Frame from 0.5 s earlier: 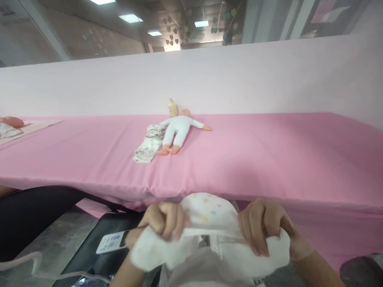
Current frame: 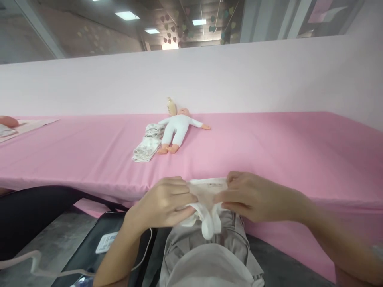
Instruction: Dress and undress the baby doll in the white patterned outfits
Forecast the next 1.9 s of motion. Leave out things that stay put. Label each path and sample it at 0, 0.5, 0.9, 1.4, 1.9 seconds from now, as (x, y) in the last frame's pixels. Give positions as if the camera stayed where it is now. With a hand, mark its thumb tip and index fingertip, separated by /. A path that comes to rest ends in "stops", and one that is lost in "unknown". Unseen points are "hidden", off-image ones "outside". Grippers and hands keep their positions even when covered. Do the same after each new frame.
white patterned diaper: (208, 203) (211, 211) (211, 198) (200, 206) (203, 205)
left hand: (196, 203)/(196, 206) (194, 190)/(197, 186) (192, 175)/(188, 180) (196, 184)/(194, 177) (200, 183)/(200, 180)
right hand: (223, 202)/(221, 208) (228, 196)/(226, 201) (219, 174)/(226, 179) (199, 186)/(202, 190) (208, 190)/(219, 186)

